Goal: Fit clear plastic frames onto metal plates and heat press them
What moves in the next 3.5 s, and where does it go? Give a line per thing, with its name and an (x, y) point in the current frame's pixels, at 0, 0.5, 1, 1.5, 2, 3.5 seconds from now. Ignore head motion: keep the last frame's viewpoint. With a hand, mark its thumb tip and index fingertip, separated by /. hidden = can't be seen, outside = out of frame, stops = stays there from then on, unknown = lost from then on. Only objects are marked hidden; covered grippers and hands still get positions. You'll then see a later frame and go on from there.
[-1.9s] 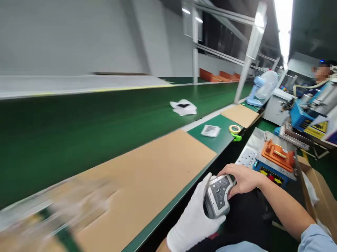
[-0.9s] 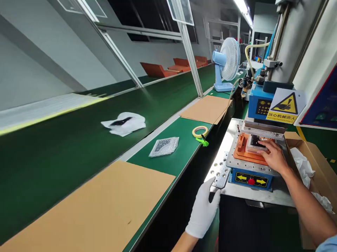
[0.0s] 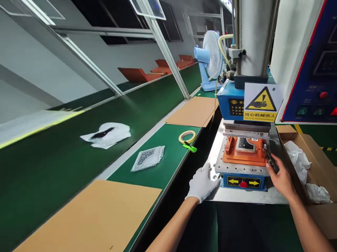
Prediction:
perforated steel cover plate: (214, 170) (213, 149) (238, 147) (259, 145) (258, 146) (246, 142)
left hand: (218, 179)/(211, 166) (207, 165)/(210, 144) unknown
right hand: (269, 164)/(271, 154) (261, 155)/(266, 146) (258, 158)/(263, 149) (256, 158)/(261, 148) (258, 158)/(261, 147) (227, 148)/(232, 144)

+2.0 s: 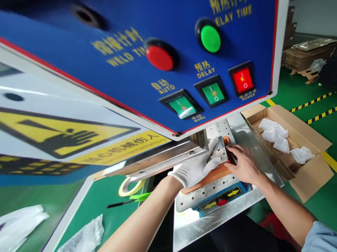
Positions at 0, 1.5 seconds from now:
perforated steel cover plate: (218, 151) (194, 158)
left hand: (219, 158)/(215, 139) (167, 174)/(170, 169)
right hand: (226, 162)/(224, 148) (175, 178)/(182, 167)

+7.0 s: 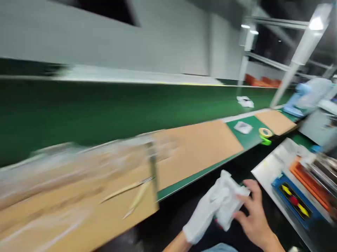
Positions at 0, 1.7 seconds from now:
white foam wrapping bag: (230, 200) (228, 179)
right hand: (234, 211)/(236, 198) (234, 179)/(239, 171)

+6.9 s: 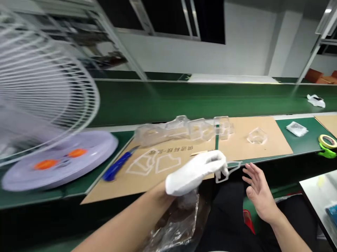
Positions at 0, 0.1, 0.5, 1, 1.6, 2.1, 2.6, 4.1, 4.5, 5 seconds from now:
thin white outline gasket: (229, 172) (243, 176) (298, 178) (295, 170) (283, 154) (298, 154) (285, 155) (268, 136) stops
clear plastic frame: (257, 137) (257, 137) (262, 138) (270, 139) stops
left hand: (226, 161)/(223, 169) (241, 167)/(238, 174) (260, 144)/(260, 139) (261, 136)/(263, 140) (284, 150)/(281, 154) (290, 157)/(287, 159) (281, 152)/(280, 158) (263, 132)/(265, 130) (262, 130)/(264, 127) (262, 130)/(264, 128)
right hand: (251, 188)/(250, 167) (256, 184)/(253, 164) (298, 183)/(293, 181) (307, 168)/(296, 168) (294, 146)/(284, 149) (315, 151)/(303, 151) (292, 160)/(285, 159) (276, 135)/(277, 133) (274, 132)/(276, 130) (273, 133)/(276, 131)

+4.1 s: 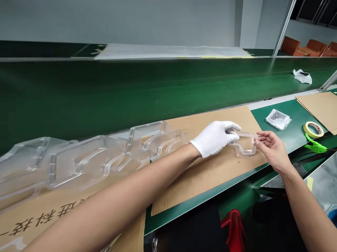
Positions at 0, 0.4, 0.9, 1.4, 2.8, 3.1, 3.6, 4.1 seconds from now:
left hand: (236, 138)/(240, 131) (234, 132)/(237, 126) (235, 132)/(238, 126) (236, 132)/(238, 127) (235, 131)/(234, 135) (235, 130)/(234, 133) (236, 132)/(236, 132) (242, 138)/(238, 131)
right hand: (255, 141)/(257, 135) (252, 136)/(255, 130) (251, 137)/(256, 130) (251, 145)/(255, 136) (240, 131)/(241, 134) (240, 134)/(242, 129) (240, 140)/(242, 128) (251, 139)/(254, 131)

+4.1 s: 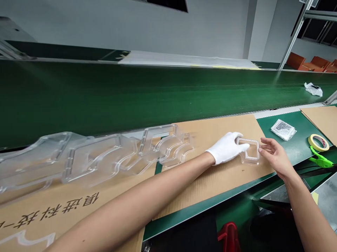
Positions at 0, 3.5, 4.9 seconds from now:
bubble wrap pouch: (283, 130) (310, 144) outside
left hand: (246, 146)/(243, 139) (313, 151)/(312, 152) outside
right hand: (256, 149)/(259, 140) outside/(305, 234) outside

